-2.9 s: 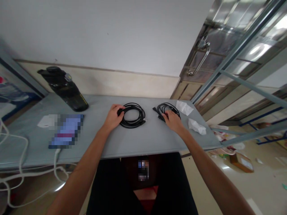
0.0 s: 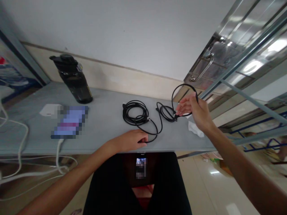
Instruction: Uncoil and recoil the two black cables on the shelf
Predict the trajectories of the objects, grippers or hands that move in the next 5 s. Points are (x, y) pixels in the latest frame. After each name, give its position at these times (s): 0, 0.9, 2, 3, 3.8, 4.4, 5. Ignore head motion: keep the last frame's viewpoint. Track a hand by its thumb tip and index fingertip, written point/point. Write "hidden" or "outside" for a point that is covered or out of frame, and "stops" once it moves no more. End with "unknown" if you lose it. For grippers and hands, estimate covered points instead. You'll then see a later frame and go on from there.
black HDMI cable: (173, 110) (191, 115) (149, 111) (143, 103) (141, 102) (141, 103) (146, 101)
left hand: (146, 145)/(145, 146) (119, 99)/(118, 101) (138, 95)/(137, 96) (139, 95)/(138, 95) (140, 92)/(145, 99) (140, 95)/(143, 98) (133, 89)/(142, 97)
right hand: (192, 91)/(183, 103) (258, 112)/(243, 121) (152, 104)/(157, 108) (135, 111)/(139, 110) (134, 114)/(134, 112) (133, 115)/(132, 114) (139, 108)/(139, 107)

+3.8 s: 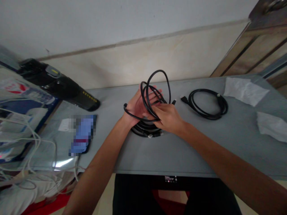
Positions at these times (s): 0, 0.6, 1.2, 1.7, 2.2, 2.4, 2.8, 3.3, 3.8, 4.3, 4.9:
black HDMI cable: (152, 97) (152, 99) (161, 92) (149, 98) (151, 100) (149, 100) (150, 106) stops
left hand: (144, 82)/(158, 90) (145, 86)/(154, 89) (131, 79)/(152, 88) (138, 85)/(152, 88) (148, 96)/(148, 91) (144, 96)/(143, 91) (143, 105)/(142, 103) (143, 105)/(146, 92) (143, 105)/(146, 91) (143, 104)/(147, 92) (143, 102)/(147, 92)
right hand: (146, 117)/(145, 114) (143, 120)/(144, 116) (152, 106)/(153, 102) (143, 122)/(152, 120) (141, 122)/(153, 117) (141, 122)/(153, 119) (147, 109)/(155, 116) (158, 94)/(159, 92) (159, 95)/(157, 96) (159, 94)/(157, 96) (157, 96)/(156, 96)

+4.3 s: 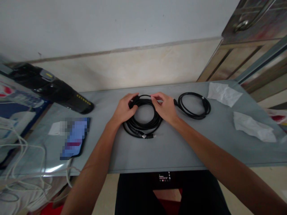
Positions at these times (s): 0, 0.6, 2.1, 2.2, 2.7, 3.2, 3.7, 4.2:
black HDMI cable with white tag: (194, 106) (194, 106) (194, 106) (194, 106) (193, 106) (148, 110) (158, 105) (164, 107)
left hand: (136, 107)/(141, 95) (137, 105)/(141, 95) (140, 100)/(140, 95) (139, 98)/(139, 95) (134, 95)/(134, 91) (143, 102)/(150, 112) (137, 95)/(141, 102) (137, 93)/(141, 100)
right hand: (151, 98)/(150, 99) (149, 99)/(149, 99) (152, 96)/(153, 95) (155, 95)/(158, 90) (189, 113)/(192, 115) (150, 116)/(156, 119) (169, 101)/(168, 103) (178, 109)/(176, 99)

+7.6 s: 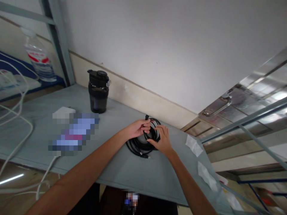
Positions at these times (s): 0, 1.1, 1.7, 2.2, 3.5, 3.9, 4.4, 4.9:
large black cable coil: (141, 142) (141, 142) (141, 142) (141, 142) (144, 137) (147, 136) stops
left hand: (152, 122)/(151, 122) (148, 116)/(151, 118) (148, 125)/(147, 117) (142, 127)/(149, 119) (143, 128)/(150, 120) (147, 131)/(154, 129) (150, 136)/(150, 138) (154, 134)/(152, 136)
right hand: (147, 140)/(153, 132) (152, 143)/(162, 123) (156, 138)/(161, 125) (155, 137)/(158, 128) (139, 155)/(142, 143) (143, 150)/(144, 144) (141, 151)/(145, 141) (145, 149)/(149, 144)

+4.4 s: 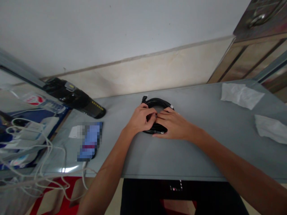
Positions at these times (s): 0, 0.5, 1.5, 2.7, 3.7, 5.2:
large black cable coil: (156, 116) (156, 116) (162, 116) (167, 124) stops
left hand: (155, 116)/(157, 119) (157, 113)/(157, 116) (151, 112)/(154, 98) (135, 94)/(138, 98) (133, 94)/(136, 97) (132, 97)/(133, 98)
right hand: (152, 136)/(152, 124) (154, 133)/(159, 125) (169, 97)/(168, 100) (197, 83)/(187, 99) (195, 84)/(186, 100) (182, 176)/(182, 174)

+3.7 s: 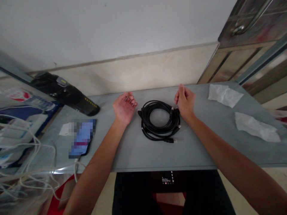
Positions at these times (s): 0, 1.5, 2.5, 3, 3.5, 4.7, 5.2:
right hand: (183, 84)/(177, 98) (173, 171)/(173, 169) (172, 170)/(173, 170) (173, 173)/(172, 168) (173, 174)/(172, 169) (170, 169)/(172, 168) (171, 162)/(171, 165)

